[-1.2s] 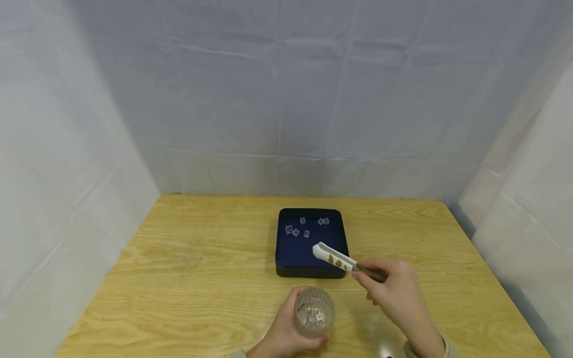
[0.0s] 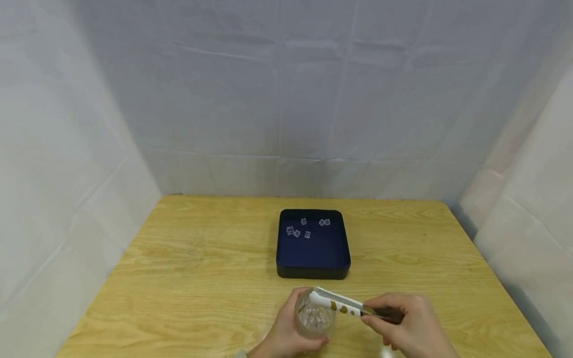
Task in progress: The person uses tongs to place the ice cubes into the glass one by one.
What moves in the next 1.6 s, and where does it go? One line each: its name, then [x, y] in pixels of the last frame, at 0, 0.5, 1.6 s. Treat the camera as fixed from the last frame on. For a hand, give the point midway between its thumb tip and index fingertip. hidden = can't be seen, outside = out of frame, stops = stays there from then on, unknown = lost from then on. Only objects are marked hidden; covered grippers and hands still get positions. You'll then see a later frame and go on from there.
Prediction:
white-tipped metal tongs: [351, 306] [351, 306] [347, 263]
right hand: [351, 306] [351, 306] [350, 265]

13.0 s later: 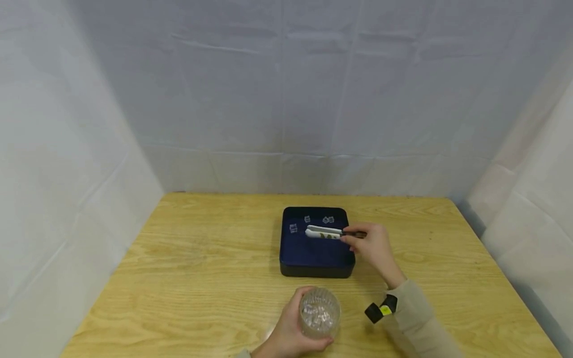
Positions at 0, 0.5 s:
white-tipped metal tongs: [333, 234] [345, 248]
clear ice cube: [309, 230] [314, 243]
right hand: [333, 232] [346, 246]

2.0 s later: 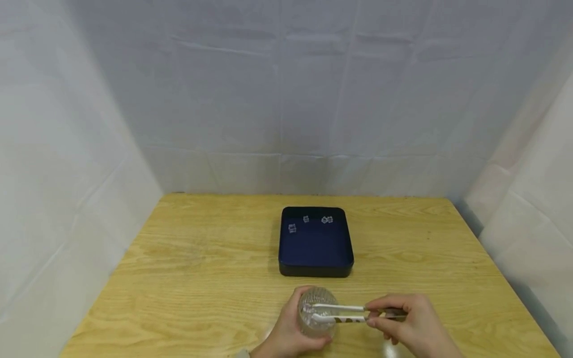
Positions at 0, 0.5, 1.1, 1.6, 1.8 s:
white-tipped metal tongs: [355, 313] [355, 313] [353, 284] [345, 259] [342, 253]
right hand: [356, 308] [357, 307] [355, 281] [345, 258] [342, 252]

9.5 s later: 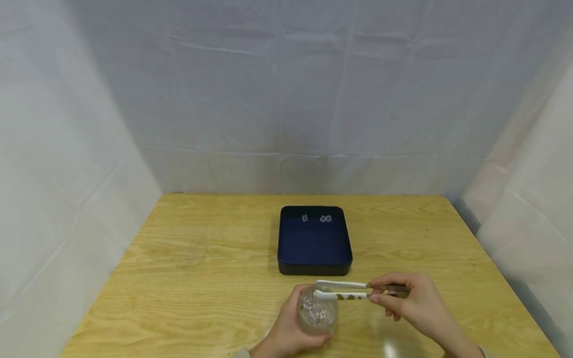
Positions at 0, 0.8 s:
white-tipped metal tongs: [357, 290] [345, 252]
right hand: [359, 286] [347, 252]

